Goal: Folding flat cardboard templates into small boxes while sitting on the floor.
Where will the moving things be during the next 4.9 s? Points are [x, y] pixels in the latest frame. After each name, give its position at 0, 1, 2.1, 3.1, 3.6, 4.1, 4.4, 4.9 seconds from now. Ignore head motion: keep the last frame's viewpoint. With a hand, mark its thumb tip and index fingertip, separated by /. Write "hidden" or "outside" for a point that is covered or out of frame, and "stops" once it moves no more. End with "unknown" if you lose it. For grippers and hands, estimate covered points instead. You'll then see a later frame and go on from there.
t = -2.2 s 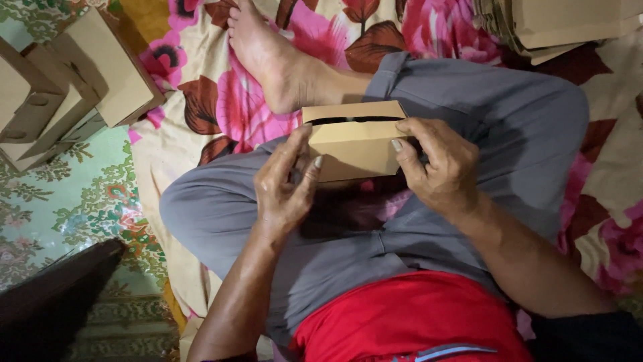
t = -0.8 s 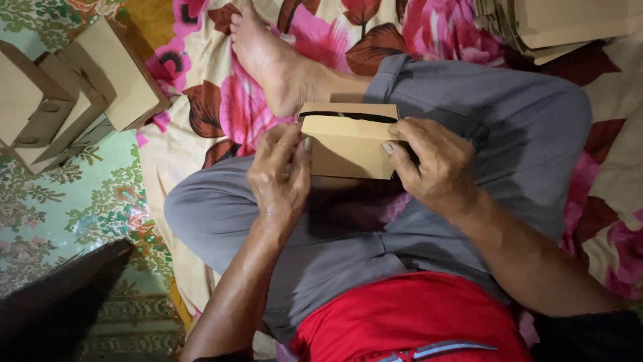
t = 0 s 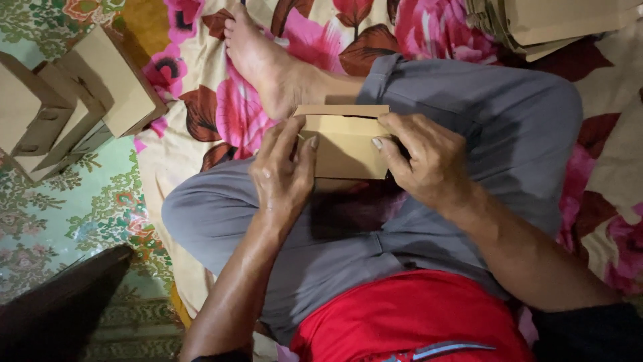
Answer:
left hand: [315, 138]/[307, 119] [308, 132]/[311, 122] [307, 122]/[306, 109] [310, 117]/[316, 118] [313, 113]/[316, 107] [307, 121]/[306, 106] [297, 115]/[284, 94] [317, 133]/[307, 111]
right hand: [379, 134]/[380, 114] [375, 139]/[378, 125] [375, 136]/[378, 120] [376, 132]/[378, 118] [377, 138]/[381, 127] [375, 143]/[376, 132] [374, 143]/[373, 131] [363, 145]/[366, 125]

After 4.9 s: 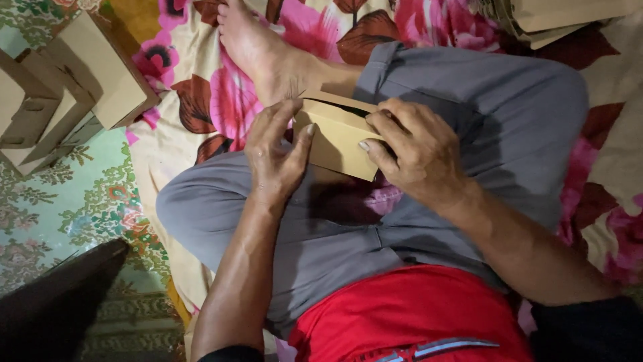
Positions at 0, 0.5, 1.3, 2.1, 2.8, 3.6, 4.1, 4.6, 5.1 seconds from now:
small brown cardboard box: [340, 136] [333, 137] [336, 139] [351, 126] [353, 120] [382, 174] [380, 182] [376, 185] [373, 183]
left hand: [315, 125]/[303, 102] [311, 118]/[298, 95] [326, 121]/[320, 106] [327, 115]/[312, 89] [299, 116]/[305, 95] [351, 172]/[352, 141] [351, 168]/[354, 147] [361, 173]/[365, 140] [360, 170]/[365, 144]
right hand: [362, 137]/[366, 116] [338, 136]/[342, 110] [342, 137]/[343, 114] [388, 149]/[413, 136] [394, 132]/[405, 120] [376, 155]/[371, 139] [351, 159]/[347, 137] [360, 167]/[362, 148] [369, 161]/[371, 140]

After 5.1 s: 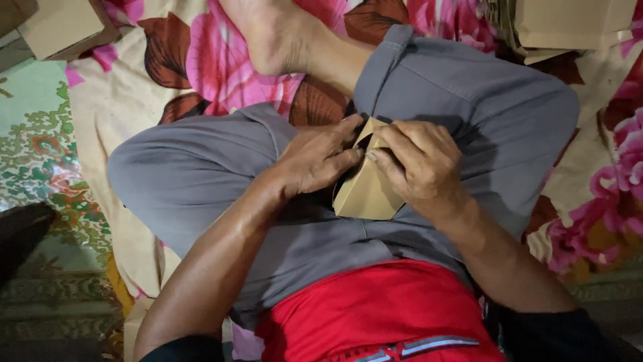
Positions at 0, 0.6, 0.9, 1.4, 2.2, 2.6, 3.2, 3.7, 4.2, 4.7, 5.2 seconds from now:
small brown cardboard box: [369, 173] [372, 171] [377, 170] [383, 151] [394, 123] [386, 122] [392, 134] [389, 133] [382, 133] [383, 129] [377, 129]
left hand: [356, 158]/[359, 130] [376, 185]/[363, 130] [374, 180]/[368, 141] [349, 142]/[358, 103] [383, 177]/[343, 80] [380, 179]/[342, 86] [389, 188]/[360, 98] [374, 170]/[355, 94] [378, 174]/[344, 100] [375, 162]/[338, 97] [353, 156]/[326, 97]
right hand: [372, 149]/[377, 127] [378, 138]/[387, 117] [381, 144]/[391, 109] [419, 114]/[414, 86] [452, 91]/[454, 61] [425, 109]/[427, 82] [382, 159]/[379, 117] [387, 160]/[381, 115] [388, 154]/[386, 117] [375, 155]/[379, 119] [363, 158]/[372, 123]

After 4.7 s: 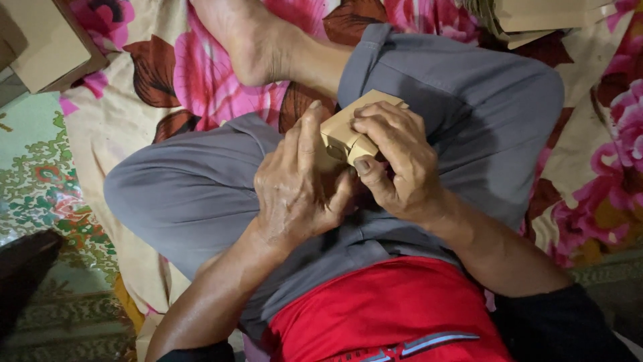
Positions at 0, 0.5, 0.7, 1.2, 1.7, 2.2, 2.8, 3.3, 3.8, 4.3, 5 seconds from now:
small brown cardboard box: [360, 134] [355, 134] [354, 134] [357, 134] [354, 135] [353, 135] [351, 135] [345, 136] [344, 136] [340, 139] [338, 147]
left hand: [356, 166]/[312, 106] [336, 162]/[302, 106] [349, 166]/[306, 105] [347, 173]/[324, 111] [347, 169]/[329, 119] [342, 170]/[322, 117] [329, 169]/[319, 114] [322, 167]/[313, 111] [320, 162]/[308, 107] [314, 161]/[302, 106] [310, 162]/[302, 119]
right hand: [354, 160]/[356, 124] [343, 164]/[349, 128] [347, 161]/[351, 130] [345, 163]/[347, 131] [340, 163]/[341, 132] [338, 164]/[344, 139] [331, 172]/[341, 148] [324, 164]/[330, 151] [323, 159]/[330, 145] [327, 165]/[340, 140] [343, 170]/[358, 129]

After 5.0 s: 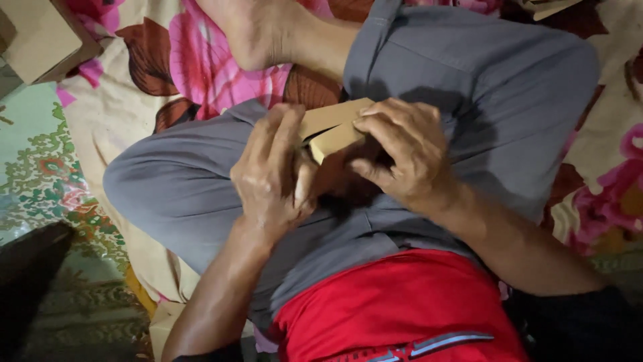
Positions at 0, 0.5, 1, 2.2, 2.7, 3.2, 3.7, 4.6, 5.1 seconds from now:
small brown cardboard box: [337, 141] [314, 175] [308, 176] [308, 167] [302, 166] [307, 177] [315, 179] [319, 181] [305, 116]
left hand: [308, 157]/[298, 111] [278, 231]/[254, 196] [283, 215]/[268, 188] [284, 211]/[276, 191] [295, 209]/[278, 176] [263, 179]/[231, 149] [234, 185]/[251, 138] [251, 155]/[267, 131] [174, 77]/[216, 60]
right hand: [343, 164]/[359, 121] [347, 195]/[356, 145] [326, 191]/[323, 174] [290, 217]/[293, 192] [300, 181]/[301, 138] [339, 132]/[345, 88] [342, 132]/[328, 108] [340, 146]/[330, 112] [349, 85]/[328, 74]

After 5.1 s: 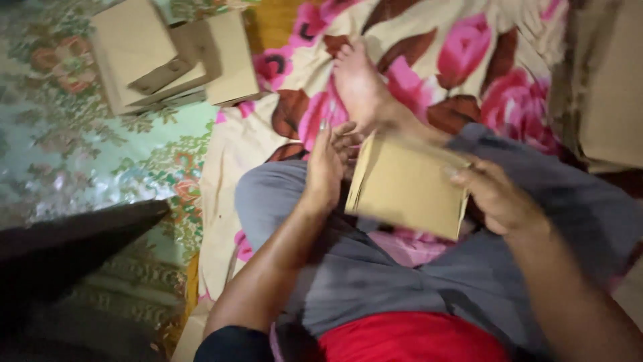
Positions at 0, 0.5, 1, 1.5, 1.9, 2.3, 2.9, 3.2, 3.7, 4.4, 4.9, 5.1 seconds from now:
small brown cardboard box: [410, 184] [263, 35] [232, 46] stops
flat brown cardboard box template: [615, 85] [615, 85] [615, 85] [615, 85] [615, 85] outside [637, 104] outside [419, 155] [426, 165] [422, 162] [429, 158]
left hand: [328, 130]/[355, 128] [388, 187]/[387, 173] [396, 175]/[389, 171] [397, 172]/[386, 174] [386, 170]/[385, 160] [389, 171]/[387, 162] [392, 175]/[390, 164] [392, 167]/[389, 164] [313, 113]/[335, 113] [335, 134]/[347, 109] [338, 144]/[347, 110] [347, 146]/[345, 129]
right hand: [453, 172]/[435, 161] [332, 39]/[296, 47] [261, 70]/[272, 61] [352, 112]/[350, 94] [555, 102]/[566, 100] [587, 101]/[604, 110] [606, 112]/[619, 108] outside [425, 212]/[428, 210] [482, 148]/[512, 124] [495, 137]/[497, 125] [515, 126]/[509, 125]

